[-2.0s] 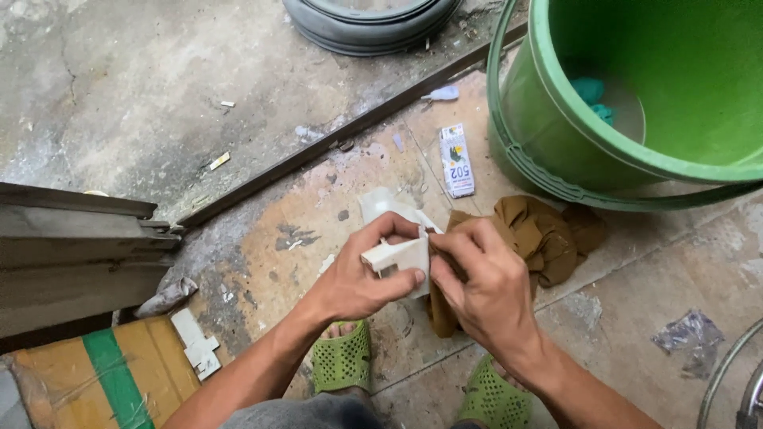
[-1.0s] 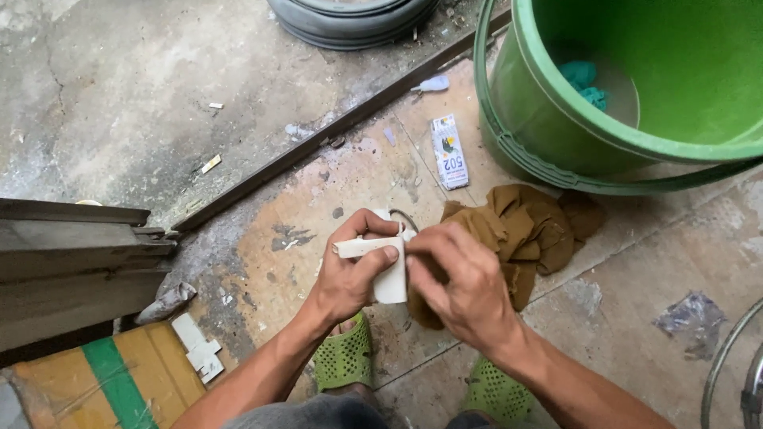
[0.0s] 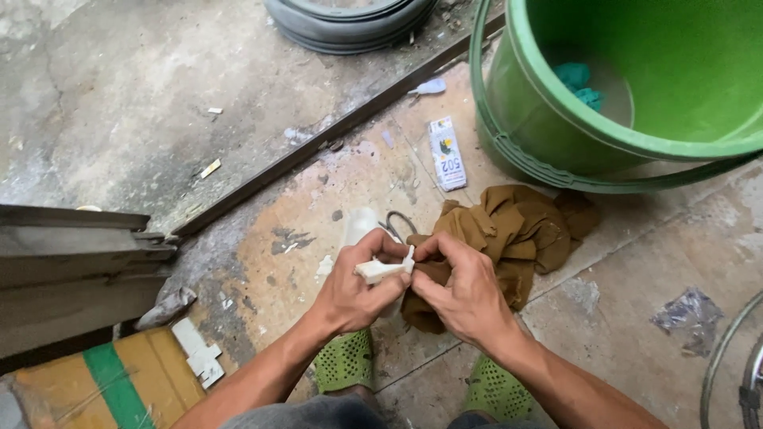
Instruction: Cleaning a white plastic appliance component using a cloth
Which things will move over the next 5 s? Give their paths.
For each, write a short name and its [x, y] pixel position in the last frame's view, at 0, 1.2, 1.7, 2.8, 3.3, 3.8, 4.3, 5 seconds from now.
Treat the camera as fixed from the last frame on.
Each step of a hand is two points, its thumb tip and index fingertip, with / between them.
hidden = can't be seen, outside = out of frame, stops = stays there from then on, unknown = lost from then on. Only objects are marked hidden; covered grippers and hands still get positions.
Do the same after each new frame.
white plastic appliance component: [377, 260] [386, 264] [388, 251] [393, 257] [389, 242] [386, 244] stops
left hand: [410, 276]/[409, 255] [412, 278]/[413, 253] [384, 259]/[387, 239] [384, 258]/[390, 232] [378, 242]/[382, 224] [385, 256]/[389, 238] [390, 248]/[392, 237] [392, 256]/[393, 244]
right hand: [415, 271]/[416, 261] [420, 255]/[419, 248] [431, 278]/[426, 271] [436, 264]/[429, 258] [437, 261]/[444, 247] [424, 262]/[432, 248] [419, 263]/[424, 239] [420, 276]/[416, 247]

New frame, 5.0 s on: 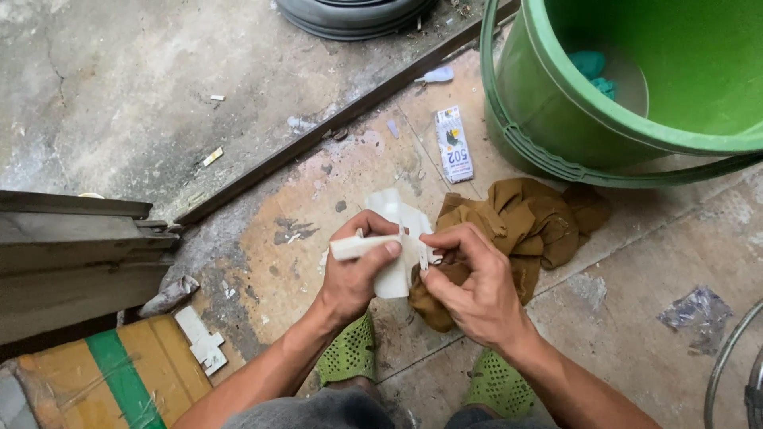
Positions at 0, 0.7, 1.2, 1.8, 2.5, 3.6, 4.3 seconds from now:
white plastic appliance component: [392, 242] [395, 244] [394, 245] [404, 222] [401, 228] hidden [403, 209]
brown cloth: [516, 235] [516, 233] [516, 233] [513, 237] [520, 236] [434, 204] [543, 248]
left hand: [400, 250]/[401, 238] [410, 250]/[409, 238] [407, 247]/[408, 238] [401, 223]/[400, 213] [393, 237]/[387, 226] unknown
right hand: [427, 271]/[425, 241] [439, 255]/[429, 245] [436, 256]/[427, 245] [439, 251]/[443, 245] [440, 252]/[441, 228] [398, 235]/[399, 225] [423, 267]/[441, 235]

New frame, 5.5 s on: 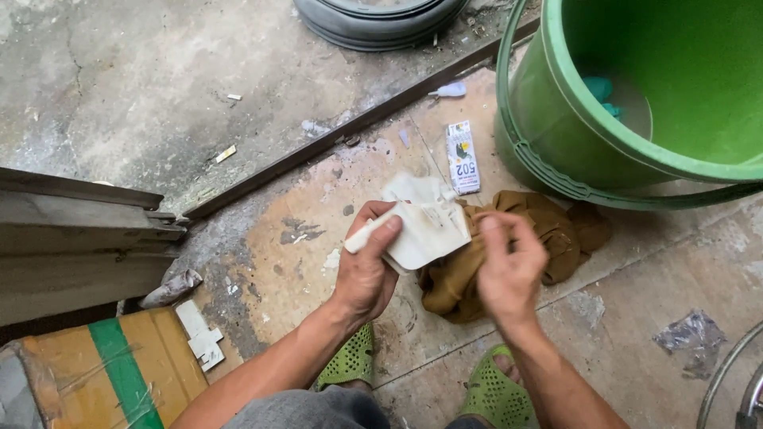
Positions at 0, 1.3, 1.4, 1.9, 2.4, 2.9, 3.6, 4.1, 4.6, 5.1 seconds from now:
white plastic appliance component: [420, 223] [394, 223] [403, 225] [415, 222] [416, 237] [417, 221] [415, 226] [415, 238] [415, 231] [419, 239]
brown cloth: [507, 250] [499, 258] [498, 258] [513, 248] [524, 244] [521, 238] [524, 240] [522, 243] [520, 240] [527, 244]
left hand: [397, 216]/[395, 209] [310, 183]/[370, 187] [312, 182]/[373, 183] [440, 270]/[440, 222] [438, 269]/[433, 256] [413, 227]/[432, 259] [411, 239]/[419, 269] [406, 230]/[423, 265] [408, 227]/[422, 265] [409, 231]/[427, 271]
right hand: [484, 222]/[473, 220] [541, 231]/[548, 226] [498, 241]/[507, 235] [462, 228]/[477, 227] [449, 235]/[455, 218] [429, 244]/[430, 239] [429, 241]/[426, 237] [430, 244]/[428, 243] [434, 247]/[427, 243] [445, 234]/[437, 232]

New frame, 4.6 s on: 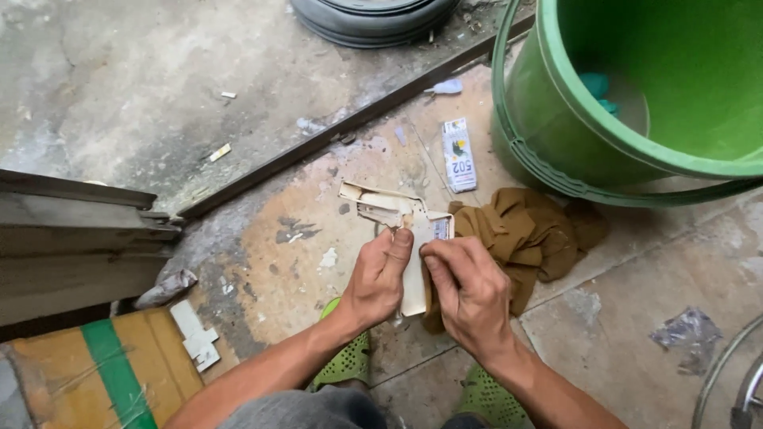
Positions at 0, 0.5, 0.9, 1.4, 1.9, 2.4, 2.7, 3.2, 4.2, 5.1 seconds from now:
white plastic appliance component: [414, 232] [417, 241] [410, 233] [412, 235] [425, 236] [407, 229] [431, 234] [417, 225] [440, 252] [417, 224]
brown cloth: [519, 242] [525, 246] [512, 246] [520, 245] [494, 267] [520, 242] [496, 261] [531, 235] [503, 262] [496, 268]
left hand: [406, 229]/[420, 267] [407, 233]/[425, 273] [398, 229]/[410, 251] [397, 223]/[408, 250] [434, 267]/[427, 273] [430, 270]/[425, 276] [440, 256]/[432, 262] [438, 269]/[420, 279] [428, 282]/[426, 278] [403, 243]/[407, 249]
right hand: [432, 249]/[425, 245] [443, 236]/[436, 234] [422, 262]/[424, 266] [427, 249]/[428, 247] [483, 220]/[494, 208] [442, 248]/[445, 248] [511, 239]/[511, 236] [447, 241]/[450, 221] [526, 220]/[535, 208] [534, 221]/[540, 208]

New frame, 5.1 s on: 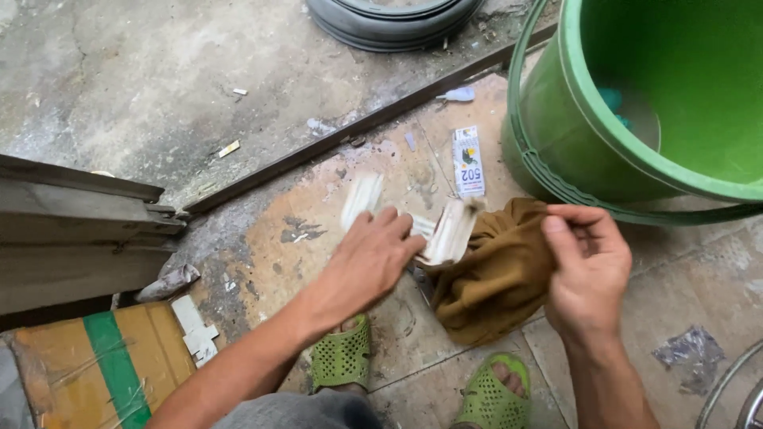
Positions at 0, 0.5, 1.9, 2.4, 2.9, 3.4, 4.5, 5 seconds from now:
white plastic appliance component: [420, 226] [425, 238] [426, 237] [425, 243] [405, 219] [416, 221] [413, 209] [427, 221]
brown cloth: [498, 274] [508, 280] [517, 253] [527, 254] [507, 260] [511, 254] stops
left hand: [405, 245]/[409, 252] [401, 250]/[400, 249] [374, 216]/[403, 222] [374, 223]/[407, 233] [355, 205]/[396, 210] [366, 213]/[392, 194] [367, 217]/[375, 180] [382, 227]/[392, 189]
right hand: [538, 229]/[545, 217] [549, 255]/[550, 239] [415, 280]/[416, 274] [408, 281]/[405, 283] [449, 288]/[442, 282] [420, 288]/[424, 278] [432, 285]/[429, 257] [444, 274]/[434, 278]

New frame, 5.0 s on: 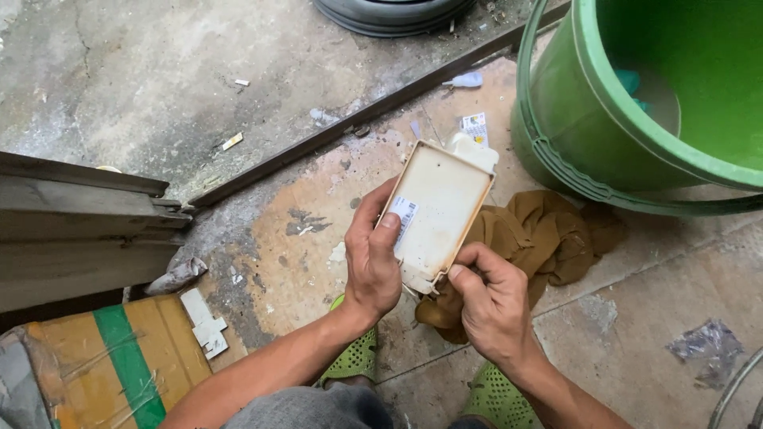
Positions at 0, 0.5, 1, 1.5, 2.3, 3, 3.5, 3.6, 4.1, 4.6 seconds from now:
white plastic appliance component: [438, 214] [431, 210] [440, 213] [437, 211] [423, 210] [437, 202] [363, 183] [363, 169] [378, 191] [389, 211]
brown cloth: [525, 248] [529, 247] [531, 244] [524, 251] [496, 269] [530, 248] [449, 250] stops
left hand: [391, 222]/[401, 181] [389, 213]/[397, 175] [396, 216]/[404, 178] [394, 220]/[399, 175] [380, 209]/[389, 180] [427, 231]/[413, 181] [331, 192]/[336, 179] [331, 174]/[334, 161] [344, 206]/[350, 167] [342, 232]/[380, 189]
right hand: [456, 269]/[445, 273] [461, 269]/[455, 251] [452, 271]/[452, 271] [447, 278]/[440, 264] [524, 233]/[537, 221] [461, 237]/[470, 242] [527, 270]/[541, 260] [535, 298]/[546, 292] [492, 319]/[487, 309] [431, 328]/[414, 294]

